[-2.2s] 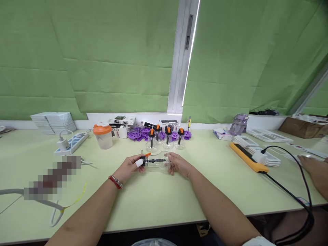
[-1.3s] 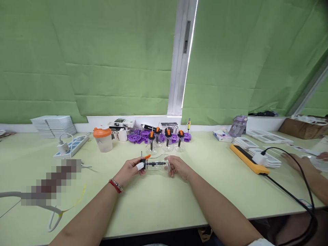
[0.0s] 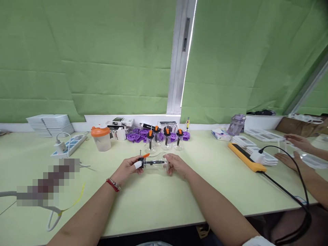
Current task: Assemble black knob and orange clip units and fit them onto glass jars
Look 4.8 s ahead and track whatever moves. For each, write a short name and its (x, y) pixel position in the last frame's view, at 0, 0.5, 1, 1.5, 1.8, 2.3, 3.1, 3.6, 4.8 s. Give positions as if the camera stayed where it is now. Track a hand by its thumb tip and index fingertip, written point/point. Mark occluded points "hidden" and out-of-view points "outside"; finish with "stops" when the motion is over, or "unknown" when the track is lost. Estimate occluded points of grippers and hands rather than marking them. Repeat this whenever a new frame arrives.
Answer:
assembled glass jar with black and orange pump: (154, 163) (154, 161) (153, 161) (153, 162) (153, 160) (152, 161) (154, 161) (162, 153) (161, 146)
left hand: (143, 162)/(146, 157) (142, 161)/(145, 156) (142, 161)/(145, 157) (141, 161)/(144, 156) (140, 160)/(143, 155) (141, 160)/(144, 156) (141, 160)/(143, 154) (144, 161)/(136, 145) (122, 162)/(117, 156)
right hand: (166, 155)/(163, 158) (165, 160)/(163, 150) (166, 160)/(163, 151) (165, 156)/(163, 151) (165, 160)/(164, 147) (165, 155)/(163, 151) (158, 171)/(161, 153) (160, 163)/(165, 150) (183, 159)/(192, 152)

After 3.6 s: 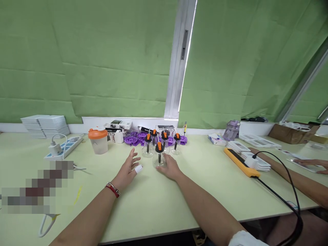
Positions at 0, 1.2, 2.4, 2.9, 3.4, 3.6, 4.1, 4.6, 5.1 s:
assembled glass jar with black and orange pump: (159, 157) (159, 149) (159, 149) (159, 149) (156, 148) (155, 148) (144, 152) (141, 144) (141, 143)
clear glass jar: (148, 150) (148, 150) (150, 149) (140, 153) (121, 161) (119, 162) (114, 165) (117, 168) (133, 181)
black pump cap with orange lever: (148, 138) (148, 138) (149, 136) (139, 141) (118, 147) (117, 148) (110, 149) (114, 150) (136, 159)
black plastic pump tube: (148, 148) (148, 148) hidden hidden hidden hidden hidden (117, 164) (133, 177)
left hand: (141, 165)/(134, 148) (119, 165)/(114, 159) (147, 147)/(150, 134) (138, 146)/(138, 141) (125, 151)/(118, 142) (124, 151)/(116, 143) (119, 150)/(112, 146) (121, 150)/(120, 150) (140, 157)/(139, 156)
right hand: (157, 167)/(162, 154) (180, 163)/(189, 156) (180, 164)/(186, 159) (169, 165)/(170, 153) (156, 159)/(161, 150) (152, 160)/(160, 149) (142, 164)/(148, 151) (141, 154)/(147, 147) (156, 152)/(157, 160)

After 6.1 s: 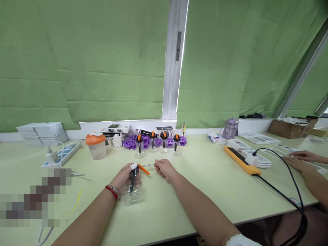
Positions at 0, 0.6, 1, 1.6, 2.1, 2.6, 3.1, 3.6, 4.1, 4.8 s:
clear glass jar: (132, 192) (132, 192) (132, 192) (132, 182) (142, 169) (150, 169) (147, 166) (150, 173) (147, 168) (148, 168)
black pump cap with orange lever: (135, 169) (135, 169) (134, 169) (124, 167) (125, 165) (133, 169) (131, 168) (134, 170) (130, 170) (130, 169)
black plastic pump tube: (132, 187) (132, 186) (130, 186) (129, 178) (140, 169) (147, 169) (146, 166) (150, 172) (146, 168) (143, 167)
left hand: (139, 164)/(138, 168) (138, 164)/(138, 169) (137, 164)/(137, 169) (126, 162)/(127, 165) (129, 158)/(132, 161) (136, 162)/(134, 168) (131, 159)/(131, 168) (135, 161)/(133, 170) (132, 160)/(131, 170) (132, 161)/(130, 171)
right hand: (155, 161)/(155, 166) (154, 161)/(156, 166) (153, 163)/(155, 164) (157, 171)/(153, 173) (152, 160)/(150, 164) (151, 170)/(154, 158) (155, 165)/(153, 155) (156, 163)/(154, 160) (152, 176)/(149, 160) (156, 171)/(146, 165)

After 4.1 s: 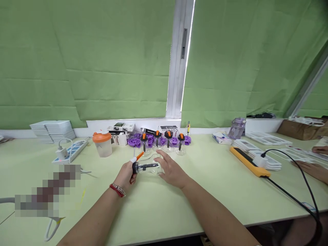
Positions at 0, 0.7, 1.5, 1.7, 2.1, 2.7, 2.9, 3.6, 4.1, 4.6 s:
clear glass jar: (152, 166) (153, 166) (203, 152) (201, 155) stops
black pump cap with orange lever: (135, 167) (135, 166) (132, 164) (133, 166) (135, 167) (140, 161) (143, 161) (146, 172) stops
black plastic pump tube: (151, 165) (148, 165) (148, 164) (149, 166) (151, 168) (154, 161) (157, 161) (157, 171) stops
left hand: (137, 157)/(136, 167) (137, 159)/(136, 168) (134, 159)/(132, 166) (136, 160)/(133, 167) (137, 158)/(135, 167) (134, 159)/(135, 154) (147, 165)/(142, 153) (152, 173)/(152, 174) stops
right hand: (157, 173)/(154, 157) (161, 169)/(151, 163) (198, 157)/(210, 154) (196, 158)/(206, 156) (194, 159)/(211, 152) (158, 163)/(150, 161) (160, 160)/(156, 163) (159, 170)/(158, 168) stops

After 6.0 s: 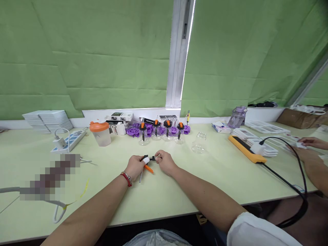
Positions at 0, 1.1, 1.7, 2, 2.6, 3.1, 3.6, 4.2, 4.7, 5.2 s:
black pump cap with orange lever: (145, 159) (145, 159) (145, 160) (145, 160) (142, 161) (139, 161) (135, 159) (135, 158) (141, 155) (135, 157)
black plastic pump tube: (154, 158) (154, 158) (154, 158) (155, 158) (156, 160) (158, 162) (158, 162) (156, 162) (171, 156) (173, 154)
left hand: (150, 159)/(149, 162) (150, 159)/(149, 162) (150, 159)/(149, 162) (150, 158)/(149, 161) (144, 158)/(142, 162) (141, 158)/(138, 162) (136, 156)/(134, 159) (137, 157)/(135, 159) (147, 157)/(147, 150) (164, 160)/(165, 159)
right hand: (156, 159)/(155, 157) (156, 158)/(155, 157) (157, 158)/(154, 157) (157, 158)/(155, 156) (156, 161)/(155, 161) (160, 149)/(157, 149) unknown

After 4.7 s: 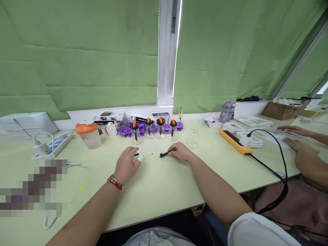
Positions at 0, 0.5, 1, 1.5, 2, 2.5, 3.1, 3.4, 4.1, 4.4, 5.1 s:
black pump cap with orange lever: (134, 156) (127, 158) stops
left hand: (140, 158)/(139, 150) (157, 159)/(159, 158) (152, 160)/(155, 163) (156, 158)/(158, 160) (164, 162)/(167, 161) (162, 164)/(167, 160) (162, 164)/(166, 161) stops
right hand: (169, 154)/(168, 153) (171, 152)/(169, 151) (173, 154)/(171, 153) (162, 158)/(159, 157) (164, 150)/(160, 146) (165, 150)/(163, 147) (164, 149)/(164, 146) (167, 147)/(163, 144) (164, 149)/(162, 151) (164, 150)/(163, 152) (165, 150)/(165, 152)

